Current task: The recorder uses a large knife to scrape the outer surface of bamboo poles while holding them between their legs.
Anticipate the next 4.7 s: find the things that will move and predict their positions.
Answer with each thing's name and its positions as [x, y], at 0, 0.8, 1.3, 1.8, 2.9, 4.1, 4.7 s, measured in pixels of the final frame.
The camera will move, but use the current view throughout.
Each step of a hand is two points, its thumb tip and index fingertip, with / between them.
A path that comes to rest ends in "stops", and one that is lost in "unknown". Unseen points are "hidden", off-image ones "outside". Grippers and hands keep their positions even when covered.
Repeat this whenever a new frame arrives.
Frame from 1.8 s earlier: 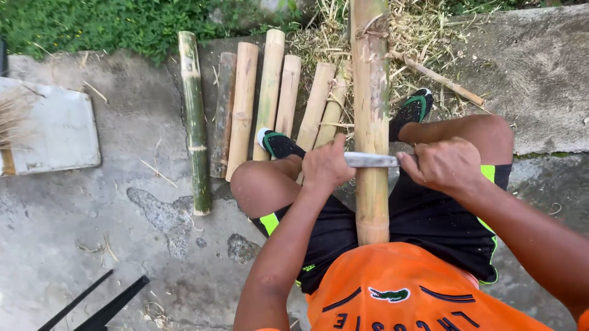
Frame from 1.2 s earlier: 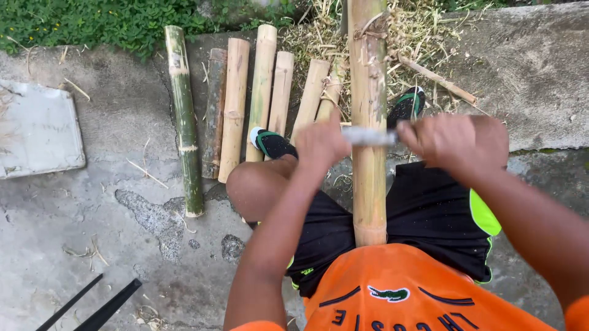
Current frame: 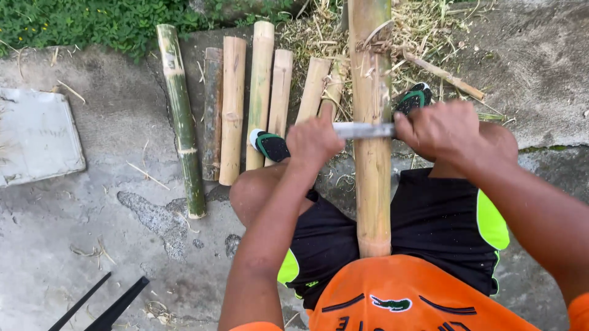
large steel knife: [372, 131] [379, 120] [373, 121] [376, 71] [380, 66] [381, 103] [386, 165]
left hand: [337, 134]/[325, 113] [351, 118]/[335, 96] [348, 120]/[331, 101] [338, 79]/[329, 64] [340, 64]/[333, 51] [353, 99]/[338, 77] [357, 157]/[346, 145]
right hand: [400, 120]/[427, 134] [409, 108]/[442, 127] [403, 113]/[431, 119] [406, 57]/[440, 81] [410, 51]/[436, 73] [410, 92]/[423, 105] [412, 150]/[423, 158]

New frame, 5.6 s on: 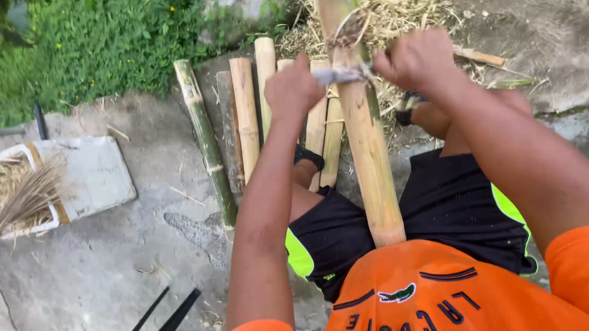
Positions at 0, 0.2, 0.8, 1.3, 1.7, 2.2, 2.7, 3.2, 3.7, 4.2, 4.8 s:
large steel knife: [352, 74] [374, 154] [379, 145] [348, 49] [379, 160] [360, 87] [360, 55] [382, 157] [365, 88] [376, 112] [359, 43]
left hand: [316, 82]/[302, 68] [342, 154]/[328, 141] [348, 140]/[337, 130] [310, 48]/[295, 33] [351, 149]/[341, 142] [326, 71]/[319, 74] [326, 54]/[314, 49] [357, 147]/[348, 147] [333, 70]/[328, 73] [344, 102]/[336, 104] [323, 30]/[314, 32]
right hand: [377, 50]/[410, 65] [396, 141]/[406, 145] [401, 133]/[413, 144] [373, 24]/[387, 40] [398, 150]/[401, 160] [385, 72]/[397, 90] [381, 43]/[397, 56] [401, 146]/[403, 155] [383, 76]/[400, 95] [391, 104]/[393, 117] [379, 32]/[387, 50]

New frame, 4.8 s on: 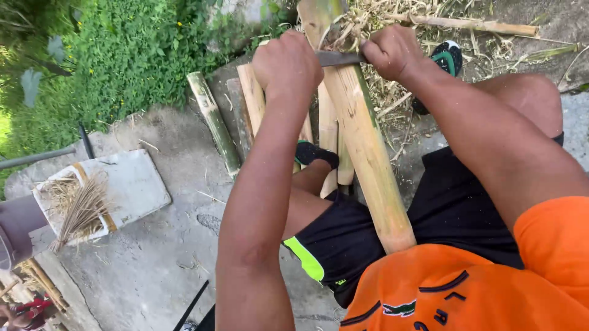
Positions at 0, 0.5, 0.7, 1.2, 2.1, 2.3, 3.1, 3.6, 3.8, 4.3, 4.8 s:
large steel knife: [342, 59] [354, 87] [346, 70] [354, 73] [358, 96] [382, 180] [368, 152] [338, 88] [332, 71] [356, 117] [375, 167]
thick, partly scraped bamboo pole: [359, 123] [359, 123] [359, 123] [359, 123] [359, 123] [359, 123] [359, 123] [359, 123] [373, 139] [373, 138] [369, 137]
left hand: [301, 53]/[294, 57] [317, 76]/[311, 84] [307, 69]/[298, 73] [311, 76]/[302, 73] [325, 106]/[308, 100] [349, 180]/[336, 167] [335, 163]/[321, 154] [296, 112]/[269, 59] [389, 178]/[333, 155] [386, 187]/[377, 156] [337, 176]/[313, 144]
right hand: [364, 44]/[376, 60] [375, 70]/[384, 87] [370, 56]/[381, 71] [382, 52]/[402, 64] [386, 70]/[408, 83] [404, 157]/[425, 160] [389, 137]/[410, 133] [365, 65]/[403, 66] [358, 68]/[399, 75] [391, 120]/[414, 116] [401, 161]/[419, 155]

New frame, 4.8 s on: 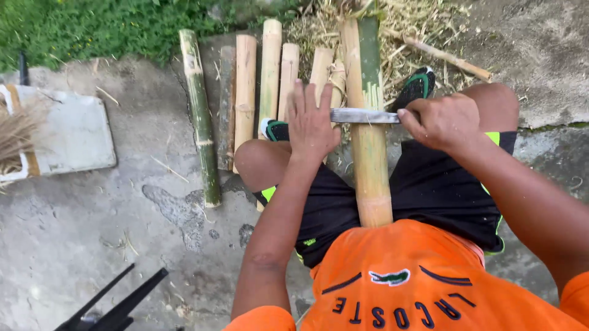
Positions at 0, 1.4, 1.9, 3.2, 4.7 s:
large steel knife: [374, 117] [365, 123] [366, 92] [373, 125] [364, 95]
left hand: [333, 127]/[324, 82] [338, 126]/[326, 104] [334, 96]/[321, 80] [342, 130]/[329, 120] [336, 96]/[325, 84]
right hand: [400, 111]/[413, 113] [386, 113]/[412, 122] [389, 76]/[416, 91] [393, 110]/[402, 116] [385, 81]/[410, 98]

